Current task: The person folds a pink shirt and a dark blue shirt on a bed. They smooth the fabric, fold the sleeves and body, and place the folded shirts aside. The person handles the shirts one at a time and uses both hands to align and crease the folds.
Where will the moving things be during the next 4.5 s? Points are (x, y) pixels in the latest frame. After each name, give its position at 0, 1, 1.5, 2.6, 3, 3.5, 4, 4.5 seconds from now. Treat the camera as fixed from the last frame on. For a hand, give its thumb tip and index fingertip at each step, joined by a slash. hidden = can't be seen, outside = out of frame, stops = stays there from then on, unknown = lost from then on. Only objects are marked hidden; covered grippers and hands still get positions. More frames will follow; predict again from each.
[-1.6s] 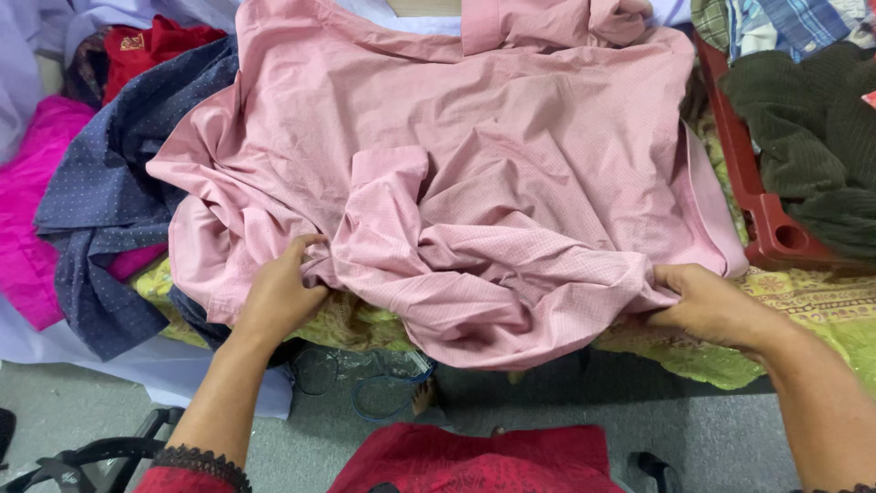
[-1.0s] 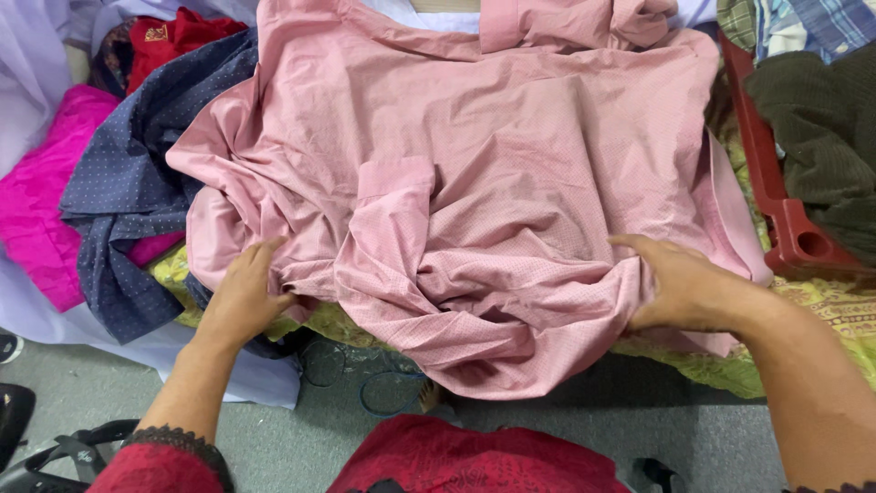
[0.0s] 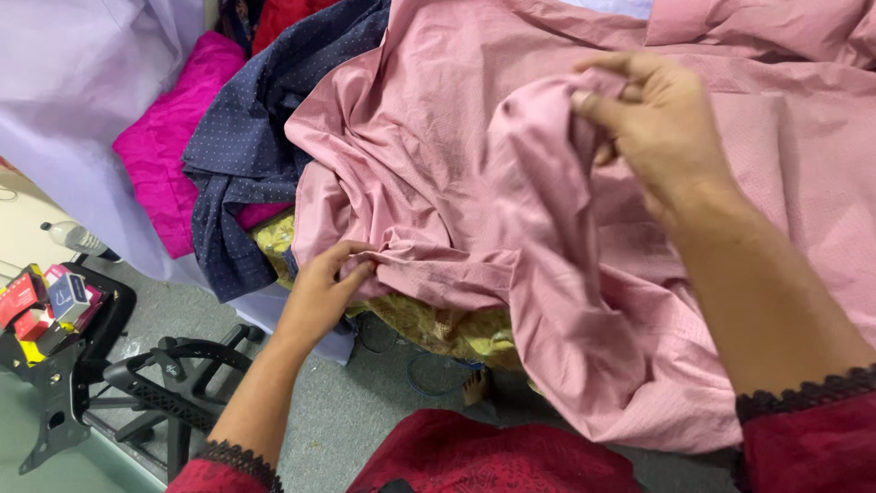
pink long-sleeved shirt: (589, 212) (577, 168) (556, 170) (603, 173) (605, 166) (614, 144) (610, 137) (602, 121)
left hand: (372, 264)/(376, 249) (276, 211)/(274, 215) (290, 230)/(260, 214) (352, 279)/(355, 259) (311, 211)/(313, 206) (352, 77)/(360, 67) (397, 107)/(398, 103) (420, 75)/(425, 63)
right hand: (573, 93)/(568, 63) (599, 211)/(610, 135) (586, 208)/(623, 143) outside/(870, 295) (863, 339)/(868, 306) outside outside outside

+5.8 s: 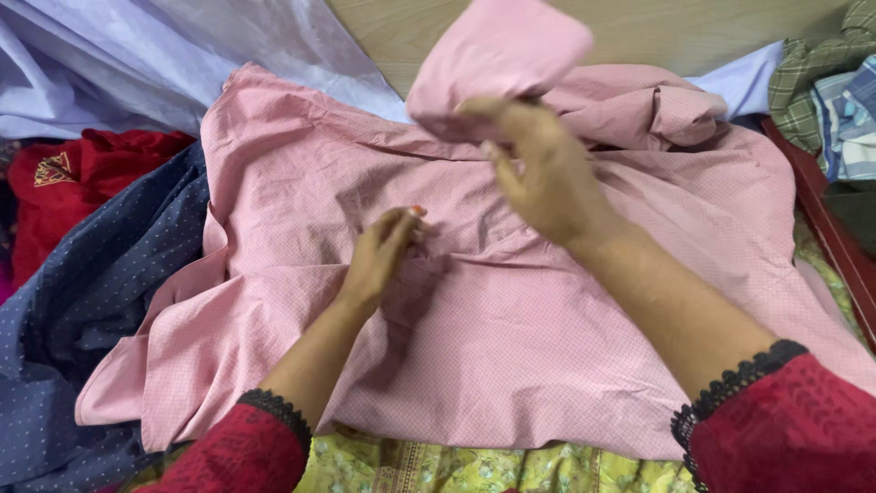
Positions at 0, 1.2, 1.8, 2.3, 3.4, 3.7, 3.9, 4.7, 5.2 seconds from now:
pink long-sleeved shirt: (486, 274) (495, 258) (497, 260) (500, 257) (500, 258) (509, 260) (518, 269) (559, 274) (529, 281)
left hand: (413, 211)/(427, 205) (218, 175)/(208, 172) (347, 239)/(366, 213) (330, 140)/(327, 163) (544, 317)/(558, 277) (537, 258)/(540, 253) (527, 207)/(527, 202) (508, 336)/(498, 319) (616, 229)/(561, 204)
right hand: (490, 154)/(471, 119) (576, 279)/(608, 212) (567, 273)/(602, 216) (555, 280)/(620, 206) (653, 268)/(651, 282) (680, 285)/(655, 289) (670, 297)/(641, 296) outside/(766, 300) (831, 281)/(766, 302)

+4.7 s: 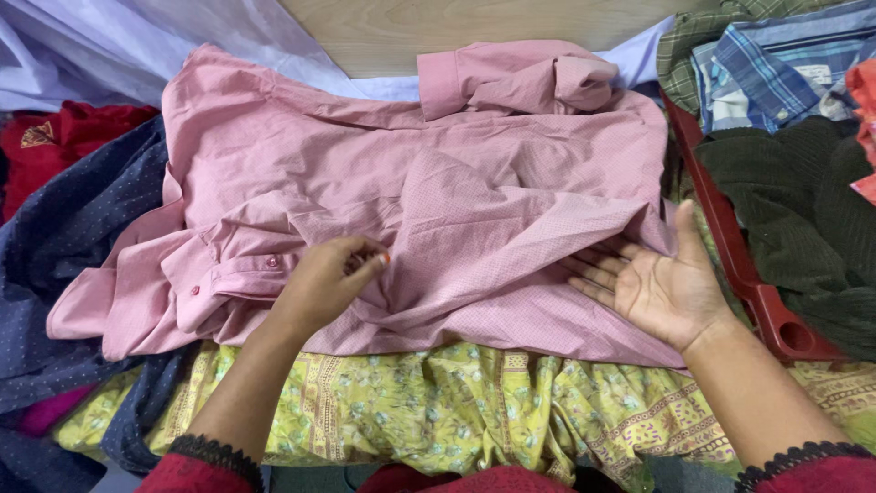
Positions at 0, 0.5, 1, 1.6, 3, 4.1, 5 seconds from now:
pink long-sleeved shirt: (418, 212) (411, 228) (401, 222) (393, 221) (418, 222) (407, 228) (408, 232)
left hand: (381, 267)/(379, 258) (471, 179)/(439, 164) (475, 210)/(441, 212) (428, 205)/(448, 183) (308, 219)/(335, 252) (119, 218)/(160, 195) (130, 287)/(81, 240)
right hand: (688, 202)/(588, 230) (647, 217)/(612, 242) (645, 242)/(634, 243) (622, 263)/(631, 266) (504, 261)/(497, 261) (494, 269)/(481, 265) (426, 261)/(422, 252)

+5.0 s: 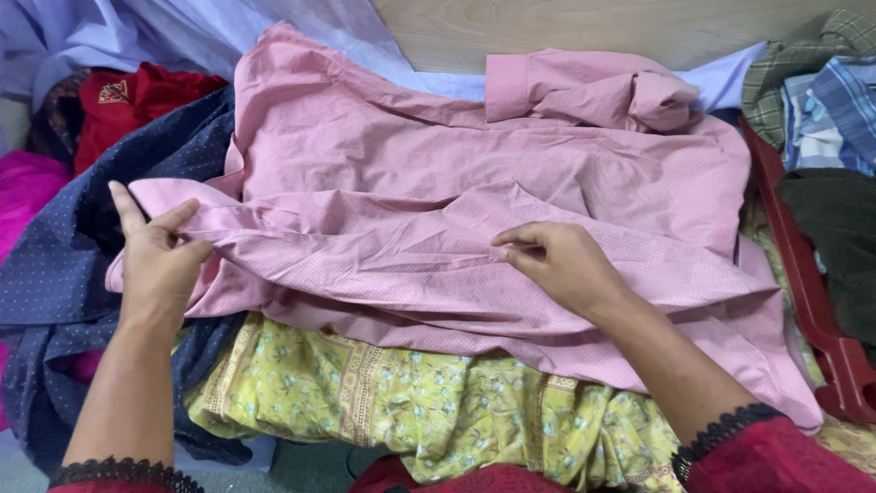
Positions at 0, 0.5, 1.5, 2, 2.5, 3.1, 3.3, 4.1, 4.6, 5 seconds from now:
pink long-sleeved shirt: (486, 226) (492, 223) (486, 219) (495, 215) (499, 215) (484, 226) (488, 233) (487, 235) (492, 240) (500, 240)
left hand: (207, 242)/(169, 190) (174, 218)/(172, 194) (339, 239)/(347, 201) (399, 264)/(383, 214) (315, 209)/(290, 178) (347, 113)/(365, 75) (350, 104)/(368, 90) (352, 117)/(367, 90) (347, 112)/(355, 110) (359, 128)/(353, 111)
right hand: (505, 258)/(499, 248) (476, 260)/(487, 217) (468, 258)/(493, 212) (503, 257)/(525, 211) (551, 214)/(570, 200) (592, 140)/(597, 129) (596, 136)/(612, 120) (614, 136)/(634, 115) (620, 152)/(622, 86) (620, 144)/(624, 140)

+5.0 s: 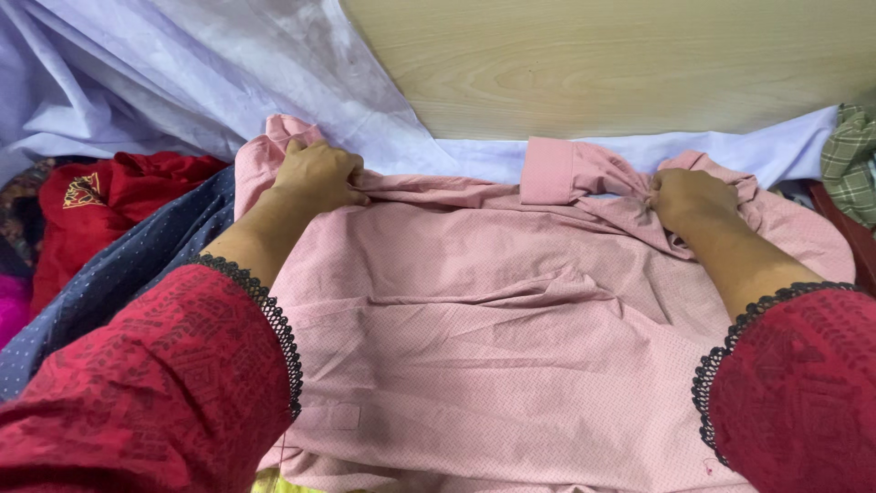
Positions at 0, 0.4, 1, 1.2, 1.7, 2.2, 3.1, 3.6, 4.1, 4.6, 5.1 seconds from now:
pink long-sleeved shirt: (527, 315) (525, 311) (555, 352) (543, 359) (540, 357) (535, 353) (538, 358) (537, 352) (529, 353) (529, 346) (525, 340)
left hand: (358, 202)/(350, 184) (358, 168)/(355, 162) (298, 246)/(294, 234) (325, 289)/(323, 273) (291, 217)/(241, 190) (239, 219)/(246, 223) (290, 248)/(231, 219) (279, 221)/(273, 230) (277, 235)/(260, 234) (381, 254)/(353, 208) (401, 273)/(374, 232)
right hand: (652, 197)/(654, 190) (677, 141)/(689, 137) outside/(855, 268) (751, 339)/(761, 360) (756, 243)/(798, 271) (792, 233)/(780, 239) (758, 253)/(801, 266) (785, 227)/(794, 230) (800, 225)/(829, 215) (777, 277)/(802, 269) (824, 302)/(860, 298)

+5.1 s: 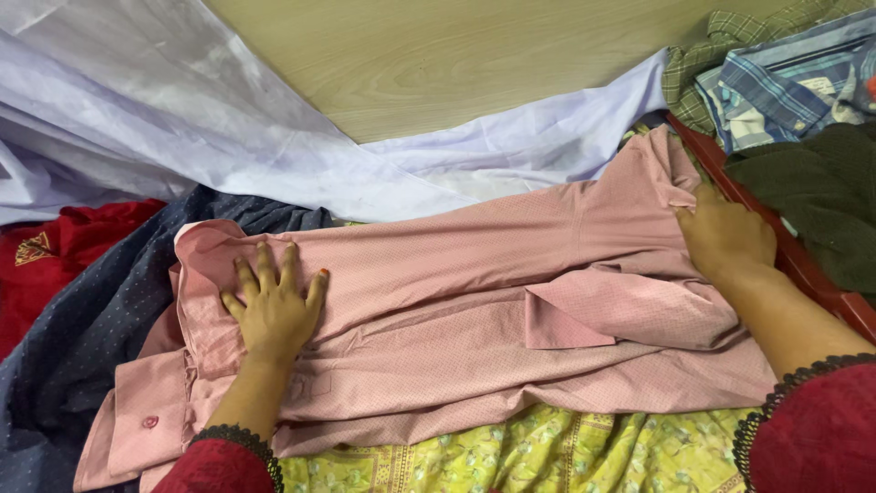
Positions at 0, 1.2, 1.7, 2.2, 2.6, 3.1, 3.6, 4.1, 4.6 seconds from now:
pink long-sleeved shirt: (452, 308) (458, 321) (487, 322) (515, 327) (535, 340) (558, 349) (524, 342) (500, 335) (497, 325)
left hand: (324, 276)/(290, 245) (543, 252)/(520, 212) (603, 272)/(594, 231) (750, 409)/(679, 309) (715, 378)/(696, 346) (579, 272)/(619, 303) (536, 349)/(488, 302) (426, 328)/(436, 333) (399, 292)/(373, 300)
right hand: (678, 211)/(705, 202) (635, 166)/(642, 180) (668, 220)/(684, 188) (726, 267)/(731, 235) (748, 235)/(744, 218) (723, 262)/(722, 235) (655, 263)/(648, 246) (614, 305)/(580, 240) (587, 335)/(560, 247)

